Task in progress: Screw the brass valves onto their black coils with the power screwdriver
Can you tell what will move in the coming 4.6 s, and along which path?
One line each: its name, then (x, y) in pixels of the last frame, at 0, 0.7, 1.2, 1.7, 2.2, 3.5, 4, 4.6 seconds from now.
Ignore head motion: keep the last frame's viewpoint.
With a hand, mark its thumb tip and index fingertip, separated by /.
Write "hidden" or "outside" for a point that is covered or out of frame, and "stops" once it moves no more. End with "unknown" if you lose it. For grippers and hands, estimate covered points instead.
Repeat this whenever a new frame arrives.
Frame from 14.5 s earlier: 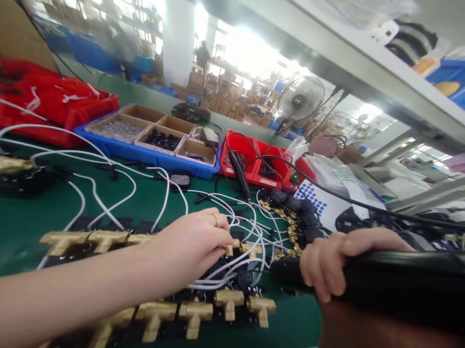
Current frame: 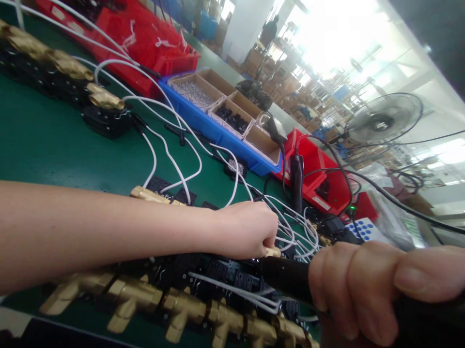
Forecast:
black power screwdriver: hidden (377, 307) (373, 303) hidden (407, 330) hidden hidden hidden
left hand: (271, 254)/(264, 257) (272, 255)/(262, 257) (270, 254)/(265, 256) (272, 255)/(261, 255) (266, 255)/(268, 258) (239, 253)/(248, 255) (240, 246)/(242, 251) (235, 246)/(237, 248)

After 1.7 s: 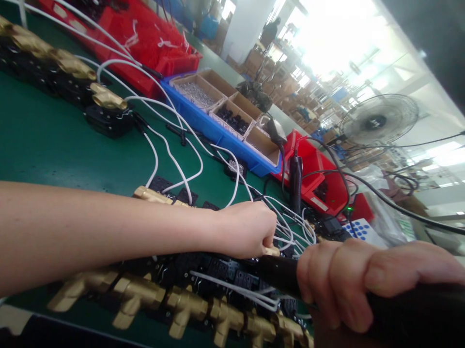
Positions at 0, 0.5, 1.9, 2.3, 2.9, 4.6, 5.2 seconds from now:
black power screwdriver: hidden (400, 321) (387, 321) hidden hidden hidden hidden
left hand: (273, 255)/(262, 254) (267, 255)/(269, 257) (241, 252)/(250, 254) (242, 246)/(243, 250) (237, 246)/(238, 247) (224, 241)/(231, 241) (209, 232)/(221, 248)

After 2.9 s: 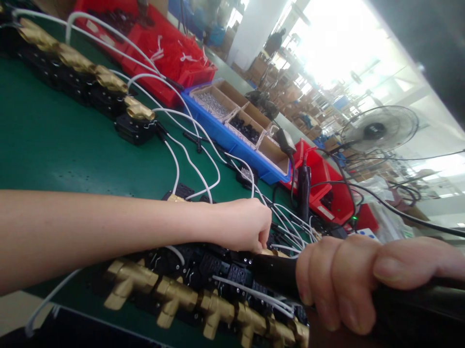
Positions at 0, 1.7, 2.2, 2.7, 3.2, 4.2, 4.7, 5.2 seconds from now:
black power screwdriver: hidden (373, 303) (365, 300) (360, 297) hidden hidden hidden hidden
left hand: (259, 252)/(260, 253) (248, 247)/(254, 247) (235, 238)/(246, 254) (235, 238)/(247, 251) (233, 239)/(245, 251) (246, 248)/(236, 250) (246, 248)/(242, 252) (229, 240)/(238, 238)

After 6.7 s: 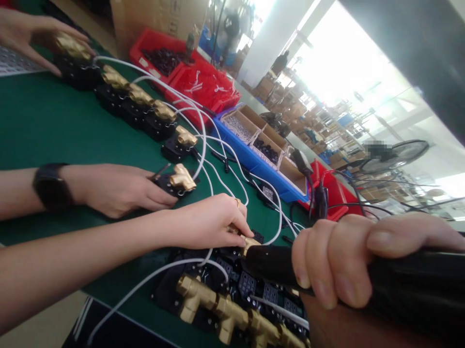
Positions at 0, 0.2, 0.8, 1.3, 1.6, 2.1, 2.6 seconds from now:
left hand: (247, 244)/(255, 243) (253, 243)/(262, 246) (257, 246)/(262, 248) (264, 246)/(266, 250) (254, 244)/(259, 246) (240, 239)/(251, 231) (242, 236)/(254, 234)

